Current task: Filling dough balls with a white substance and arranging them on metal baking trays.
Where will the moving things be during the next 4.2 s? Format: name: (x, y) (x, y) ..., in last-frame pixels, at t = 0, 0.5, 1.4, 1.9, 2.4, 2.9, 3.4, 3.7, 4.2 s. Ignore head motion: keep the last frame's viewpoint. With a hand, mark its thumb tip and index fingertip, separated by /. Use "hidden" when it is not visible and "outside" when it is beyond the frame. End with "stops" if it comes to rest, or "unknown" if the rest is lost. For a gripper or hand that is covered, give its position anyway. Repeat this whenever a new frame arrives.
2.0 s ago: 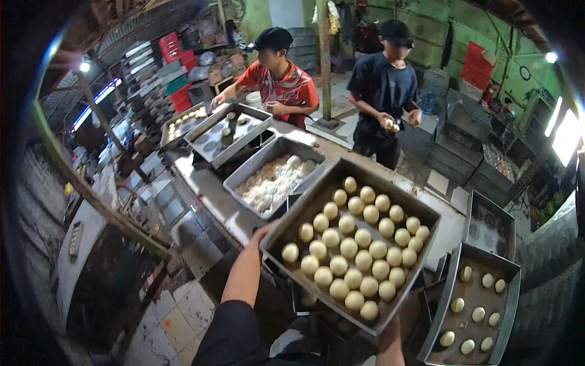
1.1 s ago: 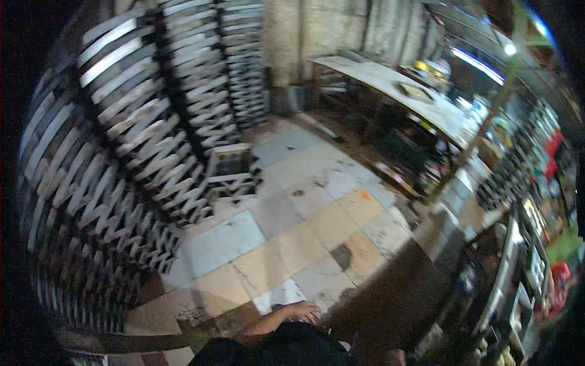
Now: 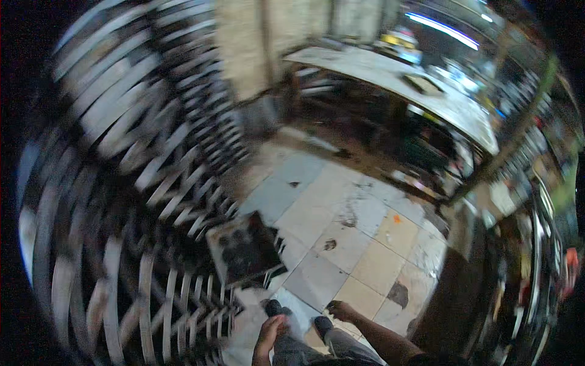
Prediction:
baking tray with dark round marks: (242, 248) (239, 249) (357, 308) outside hidden hidden hidden hidden hidden
dough ball: hidden hidden hidden hidden hidden hidden hidden (539, 337) (541, 310)
left hand: (279, 318)/(283, 318) (244, 281)/(251, 284) (352, 309)/(350, 312) outside unknown
right hand: (328, 315)/(325, 309) (315, 337)/(319, 338) outside outside unknown

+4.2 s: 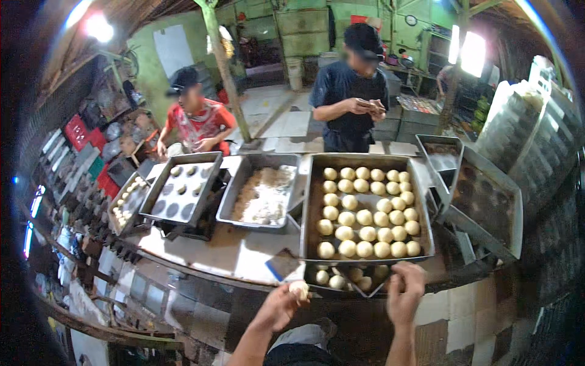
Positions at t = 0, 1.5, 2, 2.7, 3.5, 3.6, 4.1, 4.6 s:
dough ball: (299, 290) (226, 225) (257, 273) outside outside (466, 358) (489, 293) (481, 202)
left hand: (298, 288)/(301, 279) (225, 223)/(235, 223) (253, 270)/(261, 263) outside outside/(437, 363) (470, 346)/(467, 343) (492, 283)/(492, 267) (389, 222)/(380, 207)
right hand: (396, 277)/(398, 270) (236, 216)/(238, 210) (264, 290)/(261, 259) outside outside/(440, 365) (465, 355)/(470, 348) (489, 287)/(474, 281) (478, 213)/(485, 195)

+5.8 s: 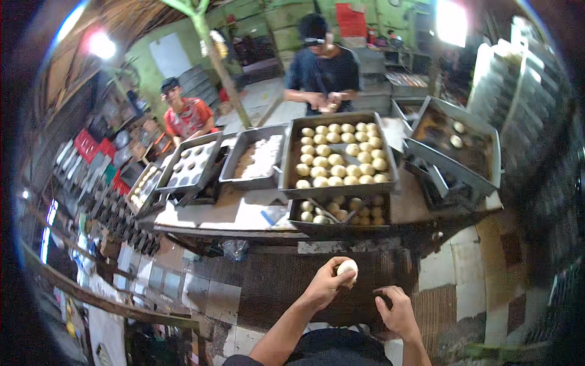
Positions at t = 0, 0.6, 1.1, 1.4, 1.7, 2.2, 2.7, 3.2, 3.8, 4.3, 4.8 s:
dough ball: (347, 269) (212, 272) (206, 211) (208, 197) (213, 195) (239, 233) (295, 301) (437, 351) (431, 281) (445, 217) (484, 171)
left hand: (350, 272)/(350, 265) (211, 268)/(219, 269) (198, 206)/(207, 207) (202, 192)/(208, 195) (207, 190)/(214, 192) (226, 221)/(239, 223) (276, 307)/(297, 297) (451, 361)/(455, 346) (434, 276)/(443, 262) (455, 195)/(455, 201) (498, 163)/(495, 147)
right hand: (379, 297)/(379, 291) (202, 269)/(206, 258) (231, 173)/(233, 173) (254, 162)/(255, 161) (249, 155)/(249, 153) (228, 232)/(227, 220) (279, 314)/(292, 296) (442, 361)/(454, 350) (434, 277)/(439, 272) (455, 205)/(456, 199) (492, 163)/(483, 158)

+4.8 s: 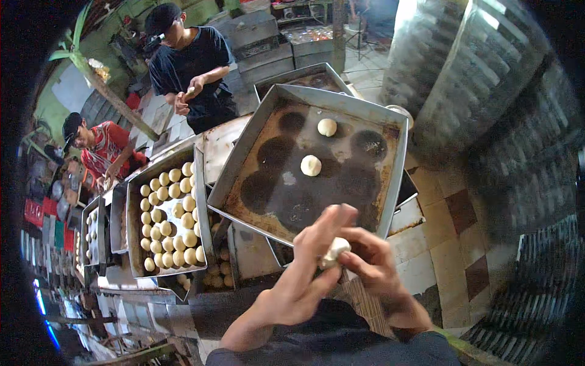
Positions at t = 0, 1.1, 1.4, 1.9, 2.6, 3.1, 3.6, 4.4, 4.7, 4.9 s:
dough ball: (335, 251) (360, 179) stops
dough ball: hidden (152, 240) (204, 346) (137, 326) (112, 281) (115, 268) (126, 297) (171, 363) outside outside
left hand: (342, 273)/(345, 235) (148, 241)/(157, 237) (203, 351)/(209, 344) (131, 332)/(138, 321) (107, 279)/(111, 277) (110, 266)/(114, 264) (121, 295)/(127, 291) (166, 361)/(170, 353) outside outside
right hand: (344, 252)/(334, 230) (251, 363)/(250, 356) outside (130, 342)/(132, 334) (123, 238)/(125, 235) (123, 234)/(125, 232) (127, 309)/(118, 296) outside outside outside

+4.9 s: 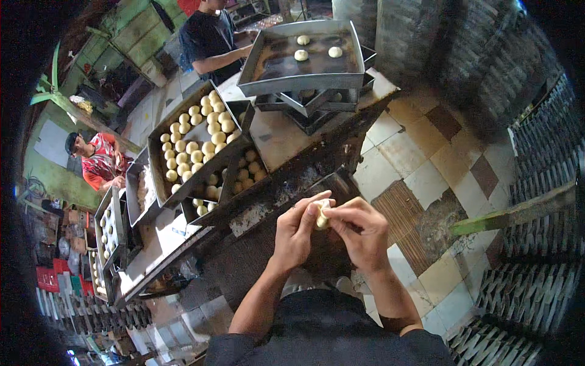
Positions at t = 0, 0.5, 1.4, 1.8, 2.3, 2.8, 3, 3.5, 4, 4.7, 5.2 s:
baking tray with dark round marks: (303, 57) (303, 57) (303, 57) (305, 84) (290, 59) (300, 55) stops
dough ball: (322, 213) (291, 153) (331, 47) (332, 45) (333, 38) stops
dough ball: hidden hidden hidden hidden (227, 147) (229, 173) (294, 245) (214, 259) (167, 269) (147, 254) (153, 242)
left hand: (315, 205)/(326, 192) (285, 137)/(296, 144) (334, 26)/(296, 19) (249, 98)/(234, 98) (224, 134)/(214, 131) (221, 162)/(221, 158) (289, 244)/(290, 234) (180, 277)/(186, 260) (146, 271)/(152, 268) (127, 249)/(132, 246) (133, 253)/(136, 245)
right hand: (333, 218)/(334, 205) (294, 146)/(294, 140) (337, 45)/(327, 37) (347, 50)/(332, 42) (339, 68)/(342, 65) (367, 172)/(370, 164) (342, 235)/(343, 221) (186, 261)/(186, 255) (136, 269)/(137, 264) (152, 205)/(152, 205) (131, 252)/(124, 246)

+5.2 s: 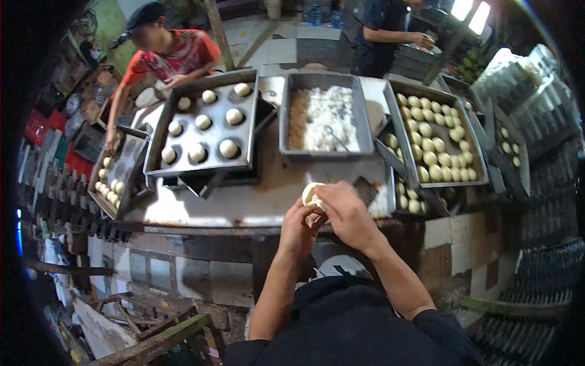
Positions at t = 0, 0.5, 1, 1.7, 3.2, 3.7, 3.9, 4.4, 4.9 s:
dough ball: (314, 195) (365, 255) (477, 284) (499, 241) (495, 122) stops
dough ball: hidden hidden hidden hidden (454, 163) (472, 170) (485, 195) (424, 245) (322, 222)
left hand: (311, 203)/(318, 193) (378, 281)/(385, 263) (499, 291)/(502, 286) (515, 226)/(510, 231) (463, 171)/(457, 160) (477, 171)/(468, 169) (491, 203)/(485, 198) (437, 251)/(428, 243) (331, 222)/(337, 223)
right hand: (329, 205)/(318, 188) (393, 300)/(393, 289) (497, 297)/(499, 295) (514, 229)/(515, 227) (529, 157)/(526, 151) (532, 221)/(530, 217) (514, 240)/(512, 237) (466, 275)/(464, 271) (323, 215)/(323, 203)

